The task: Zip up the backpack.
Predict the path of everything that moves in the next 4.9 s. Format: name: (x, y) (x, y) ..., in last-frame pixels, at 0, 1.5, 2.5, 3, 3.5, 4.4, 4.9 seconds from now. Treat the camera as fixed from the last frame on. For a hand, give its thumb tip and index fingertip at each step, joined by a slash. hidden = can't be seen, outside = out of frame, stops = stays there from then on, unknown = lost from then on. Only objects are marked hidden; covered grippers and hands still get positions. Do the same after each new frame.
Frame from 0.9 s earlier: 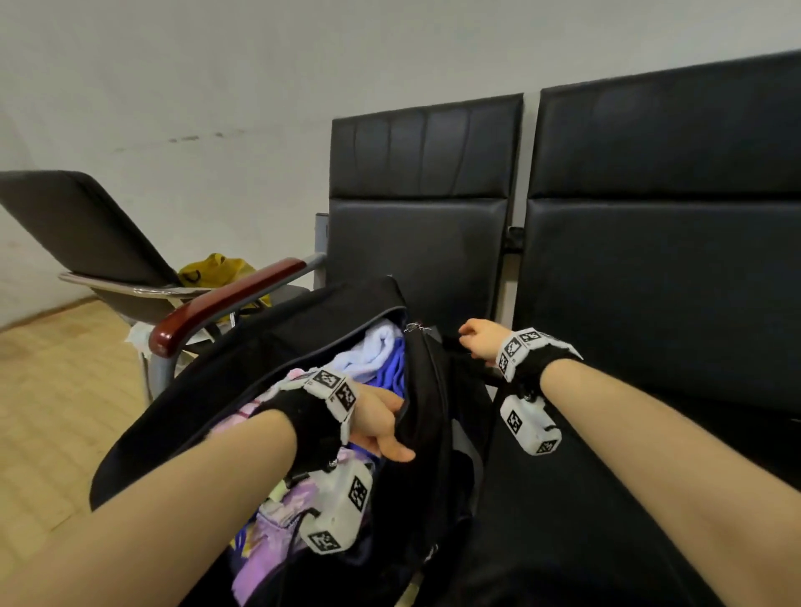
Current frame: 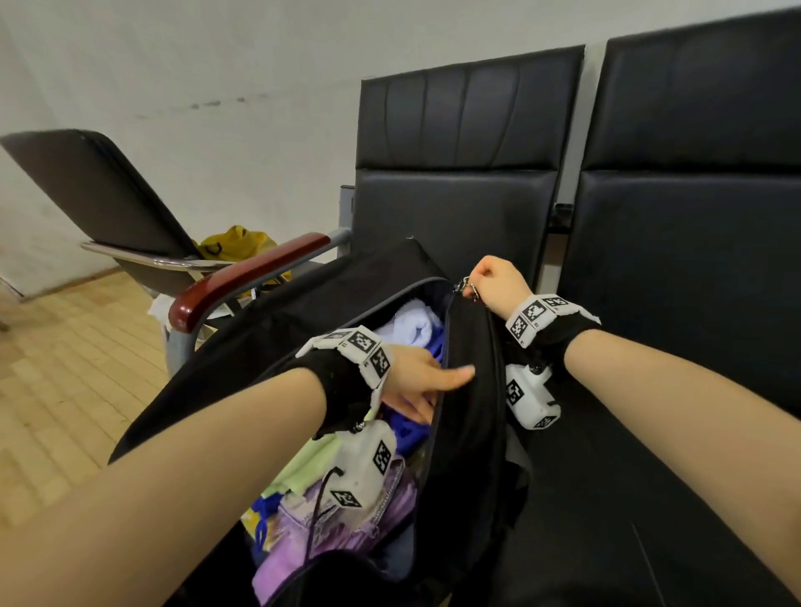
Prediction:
black backpack: (357, 419) (370, 430) (373, 435) (371, 435) (372, 436) (379, 422) (366, 446)
left hand: (470, 375)/(454, 399) (448, 271)/(462, 275) (447, 283)/(442, 290) (429, 299)/(418, 279) (422, 337)/(431, 340) unknown
right hand: (477, 277)/(474, 284) (459, 294)/(465, 306) (436, 241)/(445, 281) (458, 321)/(464, 317) (464, 317)/(455, 311) (492, 278)/(479, 268) (524, 285)/(507, 277)

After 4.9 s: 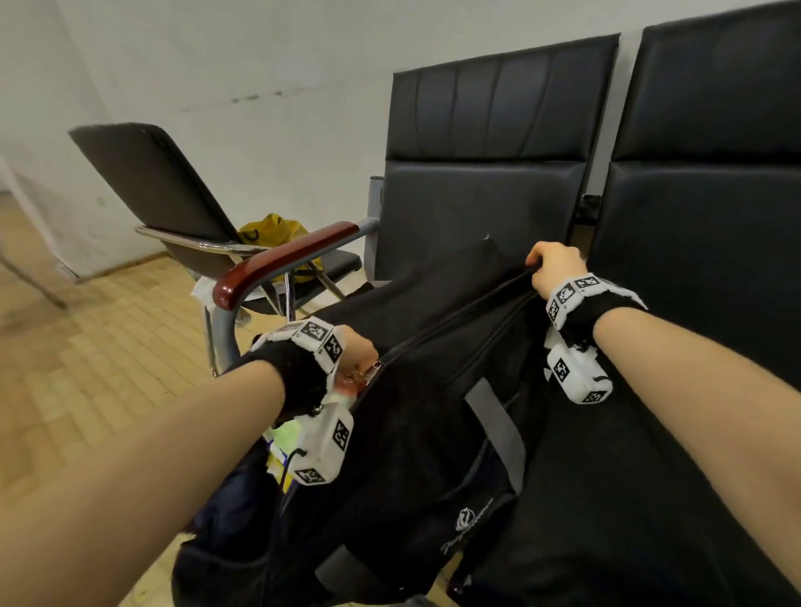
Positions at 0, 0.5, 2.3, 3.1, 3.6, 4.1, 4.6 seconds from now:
black backpack: (388, 419) (393, 431) (388, 391) (360, 406) (339, 422) (344, 417) (354, 453)
right hand: (546, 272)/(529, 265) (439, 336)/(422, 306) (435, 282)/(425, 284) (353, 335)/(342, 339) (275, 408)/(257, 381) (323, 357)/(316, 364) (339, 381)/(337, 376)

